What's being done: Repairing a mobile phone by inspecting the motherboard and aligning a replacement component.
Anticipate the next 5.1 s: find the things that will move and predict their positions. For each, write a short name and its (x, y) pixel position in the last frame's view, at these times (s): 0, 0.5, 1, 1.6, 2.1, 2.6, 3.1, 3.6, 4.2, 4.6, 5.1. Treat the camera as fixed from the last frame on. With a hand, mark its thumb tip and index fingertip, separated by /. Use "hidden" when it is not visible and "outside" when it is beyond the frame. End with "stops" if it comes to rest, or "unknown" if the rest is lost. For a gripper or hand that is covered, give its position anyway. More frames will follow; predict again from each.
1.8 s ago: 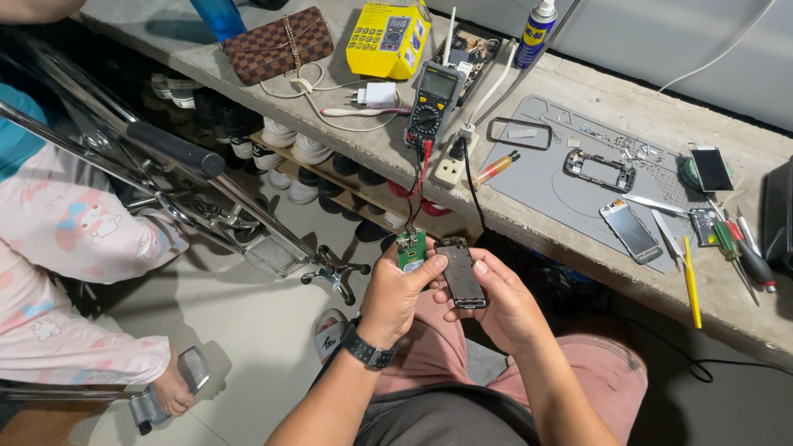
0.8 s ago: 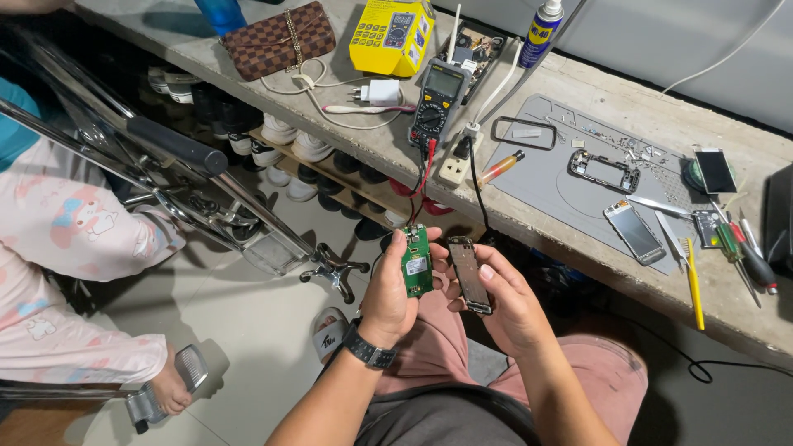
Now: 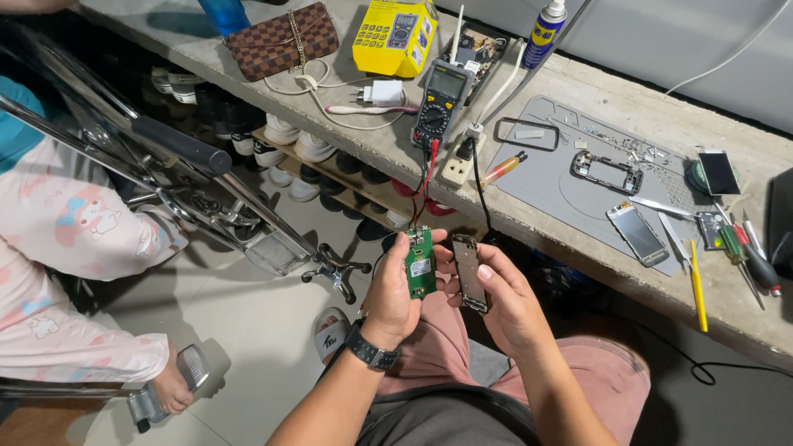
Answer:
green phone motherboard: (420, 261) (420, 263) (421, 263) (429, 260) (437, 262) (440, 260) (440, 255) (439, 254) (442, 254) (446, 261) (459, 269)
metal phone midframe plate: (468, 273) (466, 274) (465, 274) (463, 269) (466, 266) (463, 263) (458, 258) (456, 258) (457, 260) (485, 260) (508, 262)
left hand: (405, 233)/(443, 230) (403, 236)/(444, 232) (408, 236)/(444, 233) (417, 233)/(436, 223) (433, 241)/(439, 225) (437, 245)/(444, 224) (439, 245)/(441, 225) (436, 245)/(442, 227) (445, 252)/(451, 231) (441, 254)/(449, 233) (449, 252)/(468, 234)
right hand: (481, 270)/(463, 250) (477, 272)/(461, 250) (473, 271)/(457, 250) (465, 268)/(463, 244) (467, 264)/(465, 239) (462, 265)/(464, 238) (454, 266)/(461, 237) (454, 266)/(462, 237) (454, 267)/(463, 235) (497, 257)/(490, 237) (530, 252)/(505, 239)

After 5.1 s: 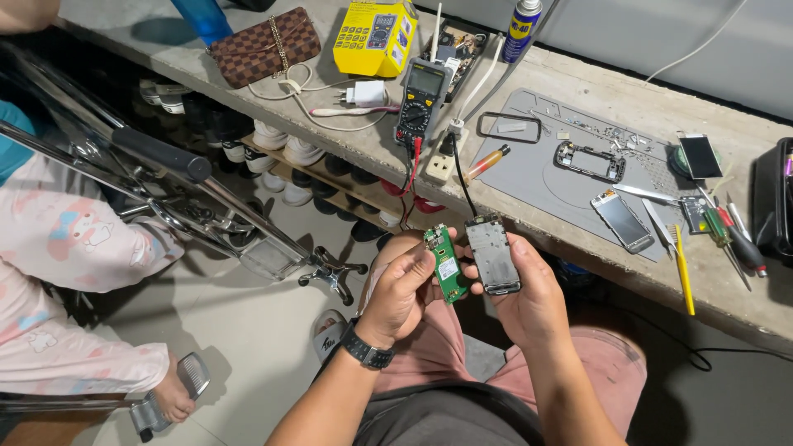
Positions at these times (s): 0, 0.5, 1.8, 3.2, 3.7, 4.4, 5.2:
green phone motherboard: (445, 264) (444, 262) (440, 263) (443, 259) (411, 254) (419, 256) (412, 249)
metal phone midframe plate: (493, 255) (490, 262) (485, 252) (474, 266) (469, 267) (460, 273) (463, 276)
left hand: (433, 248)/(453, 229) (428, 244)/(452, 228) (434, 256)/(443, 230) (462, 271)/(436, 233) (451, 265)/(423, 222) (435, 256)/(422, 226) (433, 256)/(426, 227)
right hand: (514, 244)/(489, 233) (508, 244)/(485, 234) (505, 252)/(491, 236) (488, 263)/(475, 240) (478, 265)/(471, 245) (463, 279)/(450, 256) (464, 281)/(454, 254)

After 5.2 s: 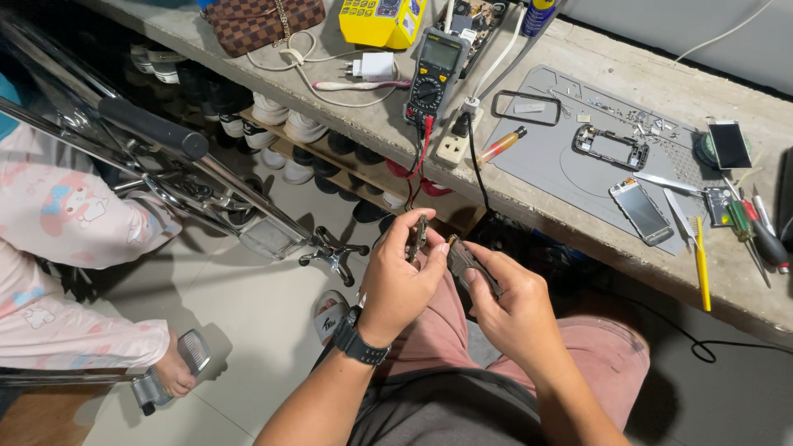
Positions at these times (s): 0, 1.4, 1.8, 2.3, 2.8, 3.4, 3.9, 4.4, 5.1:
green phone motherboard: (418, 238) (414, 247) (411, 249) (413, 251) (415, 247) (424, 242) (425, 243) (427, 245) (493, 219)
metal phone midframe plate: (470, 268) (469, 262) (477, 259) (475, 259) (476, 256) (483, 251) (484, 252) (485, 253) (559, 232)
left hand: (439, 245)/(432, 215) (449, 261)/(440, 219) (389, 215)/(444, 215) (400, 224)/(446, 221) (412, 220)/(423, 223) (402, 215)/(421, 215) (404, 221)/(422, 216) (409, 223)/(424, 217) (498, 229)/(496, 200)
right hand: (471, 272)/(461, 244) (478, 261)/(466, 237) (495, 249)/(473, 230) (494, 244)/(465, 235) (496, 245)/(469, 236) (501, 240)/(475, 230) (500, 241)/(475, 236) (501, 239)/(476, 236) (573, 238)/(566, 217)

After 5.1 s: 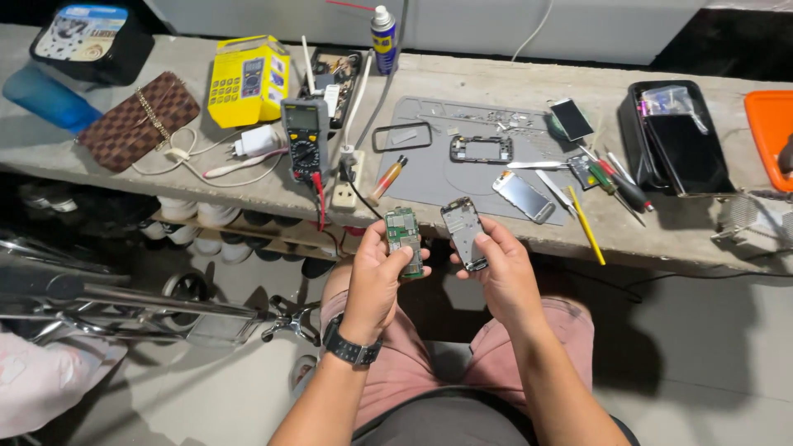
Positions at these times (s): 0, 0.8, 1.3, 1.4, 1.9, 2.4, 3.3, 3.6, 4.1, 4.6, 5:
green phone motherboard: (404, 243) (448, 239) (425, 237) (409, 240) (372, 259) (389, 259) (360, 268) (374, 261) (397, 262) stops
metal phone midframe plate: (466, 234) (491, 231) (474, 239) (466, 241) (456, 237) (473, 262) (437, 287) (434, 255) (432, 272) (436, 264) (436, 265)
left hand: (410, 251)/(401, 225) (453, 245)/(443, 219) (448, 245)/(431, 221) (429, 241)/(417, 218) (364, 246)/(402, 225) (419, 260)/(419, 234) (407, 265)/(394, 242) (413, 255)/(398, 234) (429, 261)/(428, 246) (425, 264)/(421, 234) (427, 267)/(421, 236)
right hand: (478, 236)/(468, 219) (501, 243)/(492, 216) (484, 251)/(475, 225) (475, 252)/(466, 228) (486, 216)/(420, 243) (512, 240)/(434, 275) (465, 263)/(401, 304) (432, 278)/(419, 278) (411, 299)/(430, 230) (439, 291)/(444, 234) (428, 293)/(441, 238)

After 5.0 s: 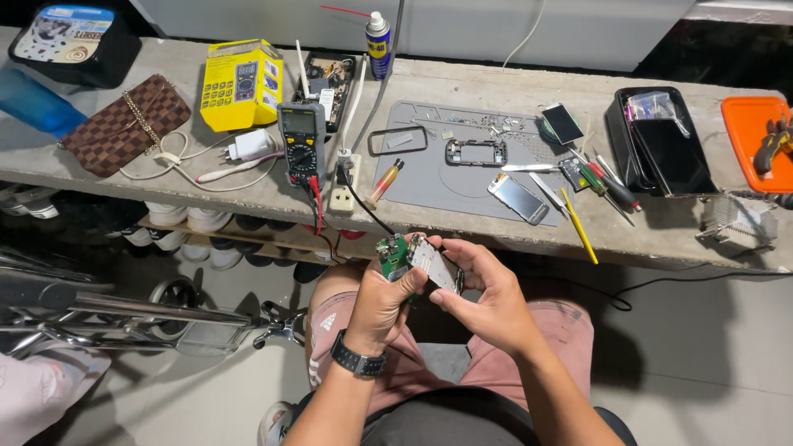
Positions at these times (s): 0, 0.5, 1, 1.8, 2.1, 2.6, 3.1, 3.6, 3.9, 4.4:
green phone motherboard: (395, 261) (394, 261) (390, 275) (420, 209) (428, 187) stops
metal phone midframe plate: (435, 266) (431, 265) (458, 212) (476, 198) (480, 203) (487, 208) (454, 201) (457, 203) (456, 202) (460, 197)
black LCD panel with silver back: (561, 123) (561, 123) (561, 123) (561, 123) (561, 123) (561, 123) (561, 123) (552, 126) (555, 118) (521, 195)
left hand: (427, 268)/(418, 238) (424, 265)/(419, 240) (379, 249)/(410, 237) (421, 206)/(413, 173) (423, 190)/(422, 155) (465, 194)/(472, 182) (432, 172)/(467, 168) (432, 169)/(472, 169) (435, 173)/(471, 167) (440, 169)/(465, 165)
right hand: (428, 294)/(440, 239) (423, 294)/(439, 240) (453, 231)/(468, 203) (465, 219)/(487, 193) (469, 225)/(495, 195) (474, 227)/(503, 198) (535, 176)/(547, 160) (541, 142)/(566, 119) (551, 138)/(570, 112) (533, 216)/(525, 203)

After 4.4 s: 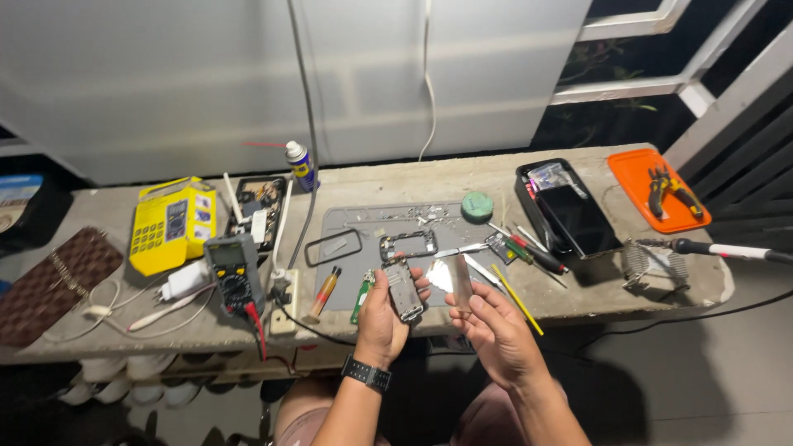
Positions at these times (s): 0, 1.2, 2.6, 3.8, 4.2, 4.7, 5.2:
metal phone midframe plate: (403, 291) (408, 362) (406, 380) (407, 380) (407, 374) (409, 370) (409, 366)
black LCD panel with silver back: (456, 281) (416, 370) (415, 384) (417, 386) (415, 381) (416, 378) (410, 373)
left hand: (377, 270)/(402, 259) (384, 380)/(408, 317) (392, 401)/(403, 332) (396, 404)/(408, 339) (399, 396)/(406, 335) (400, 384)/(408, 331) (402, 366)/(412, 339)
right hand: (472, 301)/(463, 287) (425, 401)/(432, 370) (426, 416)/(429, 385) (423, 413)/(428, 381) (422, 410)/(425, 379) (422, 405)/(424, 375) (417, 404)/(418, 369)

